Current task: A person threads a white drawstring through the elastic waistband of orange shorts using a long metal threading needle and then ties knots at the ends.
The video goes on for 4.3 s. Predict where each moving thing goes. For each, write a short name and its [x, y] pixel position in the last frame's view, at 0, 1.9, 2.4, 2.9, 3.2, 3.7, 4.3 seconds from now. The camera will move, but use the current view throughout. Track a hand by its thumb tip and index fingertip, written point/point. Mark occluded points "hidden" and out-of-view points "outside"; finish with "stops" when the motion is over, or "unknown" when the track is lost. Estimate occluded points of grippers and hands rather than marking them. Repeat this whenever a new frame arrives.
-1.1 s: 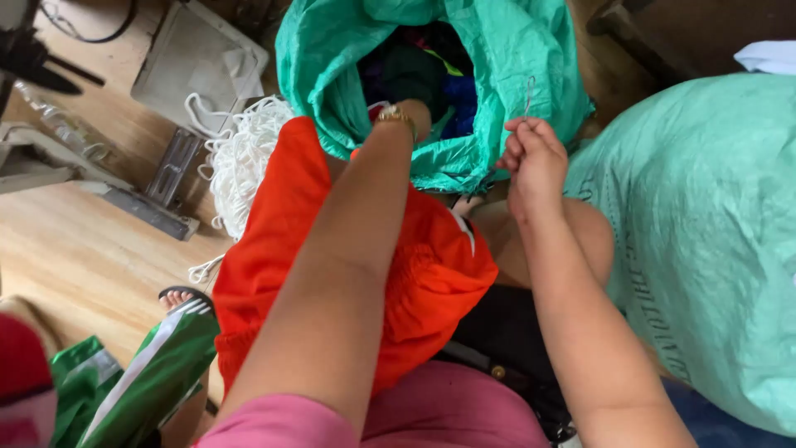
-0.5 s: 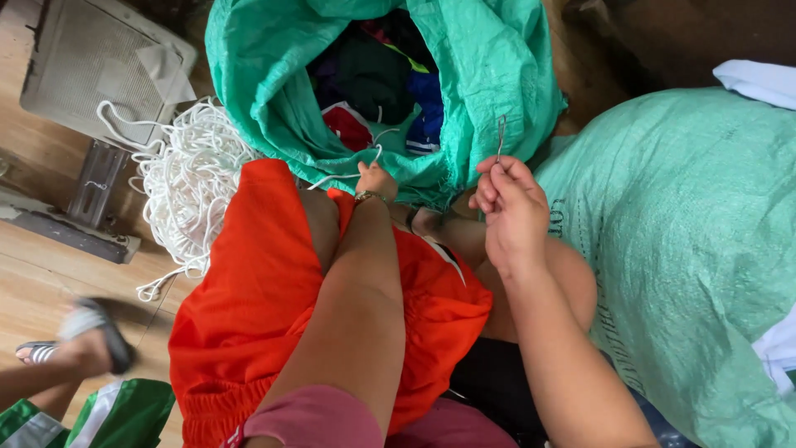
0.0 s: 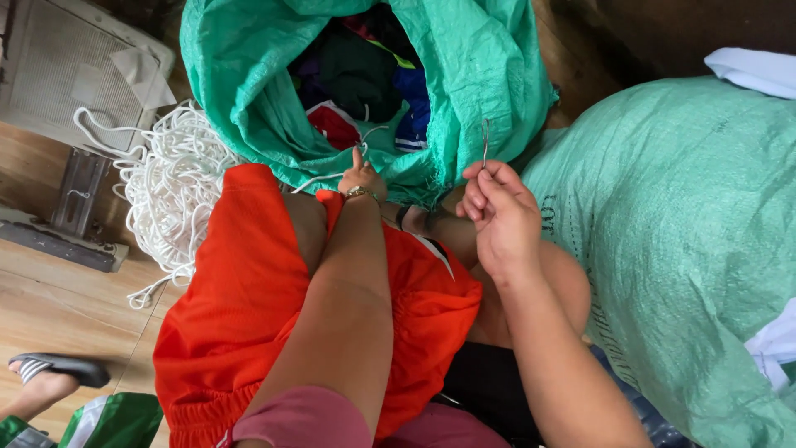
white drawstring: [342, 173] [479, 223] [414, 214] [428, 300] [481, 303] [473, 385] [426, 411]
metal threading needle: [485, 146] hidden hidden hidden [645, 337] [505, 389] [408, 424]
left hand: [369, 175]/[367, 167] [86, 206]/[81, 229] [242, 232]/[225, 228] [112, 168]/[148, 167] [196, 183]/[199, 177] [417, 417]/[448, 369] outside

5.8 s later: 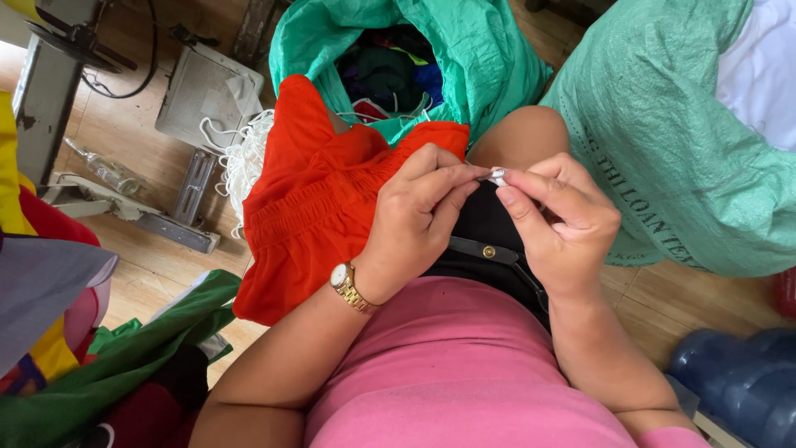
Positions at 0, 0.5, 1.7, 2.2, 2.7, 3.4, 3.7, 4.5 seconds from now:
orange shorts: [323, 193] [323, 193] [323, 193] [323, 193] [351, 196] [301, 175] [328, 184] [334, 201]
white drawstring: [499, 178] [500, 179] [485, 136] [506, 156] [608, 65] [361, 131] [361, 131] [382, 130]
metal threading needle: [485, 178] [486, 180] [475, 128] [553, 120] [490, 129] [388, 144] [454, 130] [472, 167]
left hand: [477, 180]/[488, 166] [477, 181]/[485, 173] [470, 102]/[464, 115] [412, 119]/[418, 75] [332, 199]/[316, 165] [381, 242]/[392, 222] [403, 255]/[411, 231] [428, 279]/[425, 261]
right hand: [501, 181]/[502, 172] [494, 177]/[495, 163] [572, 127]/[571, 105] [571, 131]/[549, 131] outside [397, 204]/[419, 185] [419, 222]/[457, 191] [438, 217]/[471, 192]

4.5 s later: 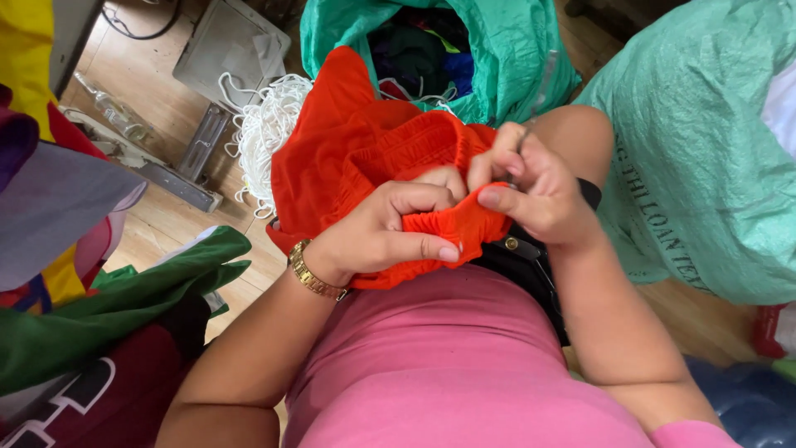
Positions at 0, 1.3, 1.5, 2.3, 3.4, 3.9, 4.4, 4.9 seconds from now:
orange shorts: [379, 162] [382, 168] [379, 157] [390, 154] [416, 203] [418, 234] [486, 115] [453, 247]
white drawstring: [433, 100] [515, 184] [413, 99] [445, 113] [545, 189] [526, 202] [498, 161] [470, 119]
metal threading needle: [519, 149] [522, 199] [522, 207] hidden hidden hidden hidden hidden
left hand: [460, 255]/[457, 238] [500, 267]/[483, 241] [455, 250]/[479, 209] [447, 256]/[420, 230] [413, 306]/[366, 299] [392, 161]/[437, 115] [254, 54]/[245, 63] [460, 290]/[462, 211]
right hand: [475, 197]/[513, 175] [493, 238]/[493, 242] [533, 192]/[516, 176] [485, 234]/[503, 231] [495, 321]/[509, 261] [466, 344]/[474, 313] [654, 158]/[668, 148] [515, 252]/[520, 211]

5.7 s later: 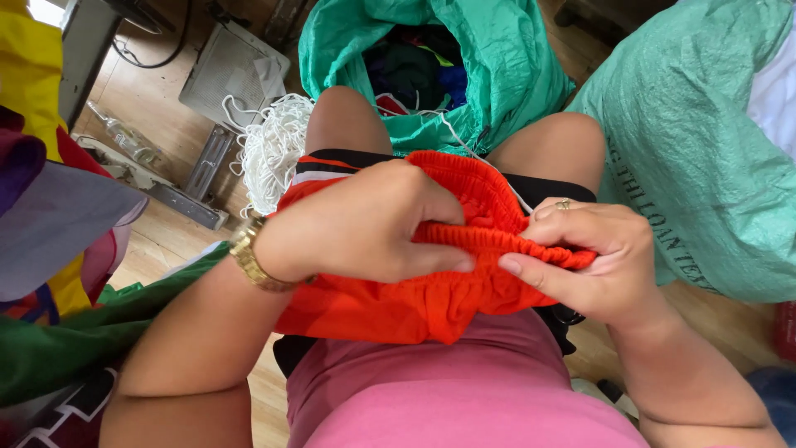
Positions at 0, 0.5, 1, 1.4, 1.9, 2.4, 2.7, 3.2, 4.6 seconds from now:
orange shorts: [442, 249] [436, 291] [457, 259] [441, 230] [460, 227] [447, 229] [398, 181] [446, 240] [406, 207]
white drawstring: [460, 142] [468, 147] [444, 120] [478, 114] [440, 120] [441, 123] [461, 141] [447, 132] [481, 158]
left hand: [469, 261]/[420, 250] [493, 252]/[463, 251] [467, 230]/[437, 227] [435, 229]/[390, 223] [466, 246]/[430, 241] [452, 251]/[417, 237] [477, 274]/[449, 260] [473, 275]/[432, 253] [459, 310]/[428, 288]
right hand: [501, 253]/[535, 261] [483, 273]/[499, 222] [501, 223]/[540, 233] [529, 234]/[532, 187] [515, 246]/[539, 243] [522, 240]/[552, 249] [507, 253]/[510, 253] [495, 280]/[500, 240] [481, 331]/[489, 276]

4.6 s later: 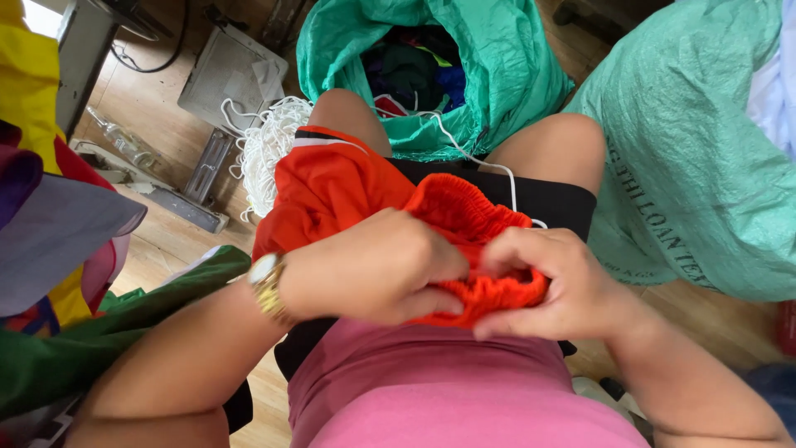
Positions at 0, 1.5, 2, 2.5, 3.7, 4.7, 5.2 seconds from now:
orange shorts: [404, 212] [439, 202] [429, 211] [436, 232] [401, 201] [427, 229] [431, 218]
white drawstring: [479, 162] [426, 129] [426, 135] [428, 141] [424, 138] [431, 140] [410, 131]
left hand: [458, 315]/[427, 292] [448, 282]/[423, 259] [450, 284]/[413, 267] [424, 285]/[393, 260] [466, 298]/[442, 287] [357, 303]/[292, 315] [431, 288]/[392, 264]
right hand: [481, 334]/[488, 279] [493, 270]/[516, 261] [507, 257]/[547, 272] [514, 258]/[566, 279] [488, 267]/[488, 240] [625, 265]/[570, 215] [498, 277]/[482, 249]

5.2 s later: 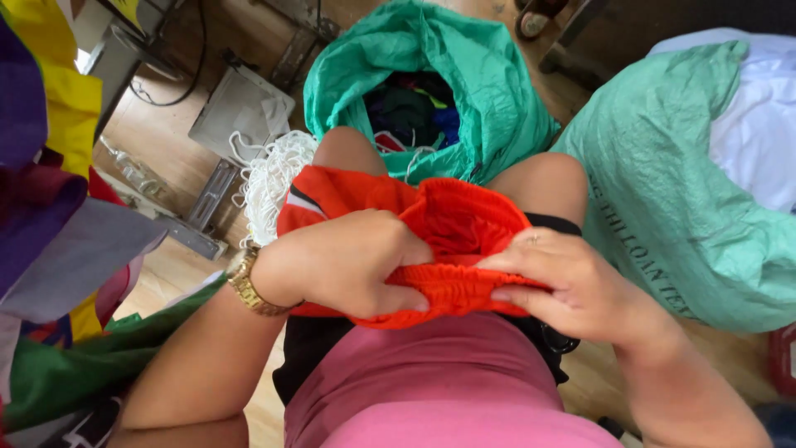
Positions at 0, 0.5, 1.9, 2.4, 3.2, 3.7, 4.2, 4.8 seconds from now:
orange shorts: [429, 243] [410, 232] [405, 265] [421, 251] [421, 250] [426, 234] stops
white drawstring: [410, 164] [419, 168] [414, 181] [412, 182] [405, 185] [413, 157] [407, 165] [412, 164]
left hand: [428, 308]/[392, 285] [451, 324]/[422, 323] [405, 344]/[364, 339] [440, 328]/[402, 317] [448, 318]/[404, 302] [397, 259]/[360, 259] [424, 288]/[389, 274] [395, 274]/[352, 276]
right hand: [490, 298]/[475, 272] [491, 312]/[481, 300] [460, 361]/[462, 316] [506, 314]/[511, 304] [490, 293]/[531, 313] [474, 284]/[484, 216] [490, 282]/[497, 273] [519, 289]/[513, 243]

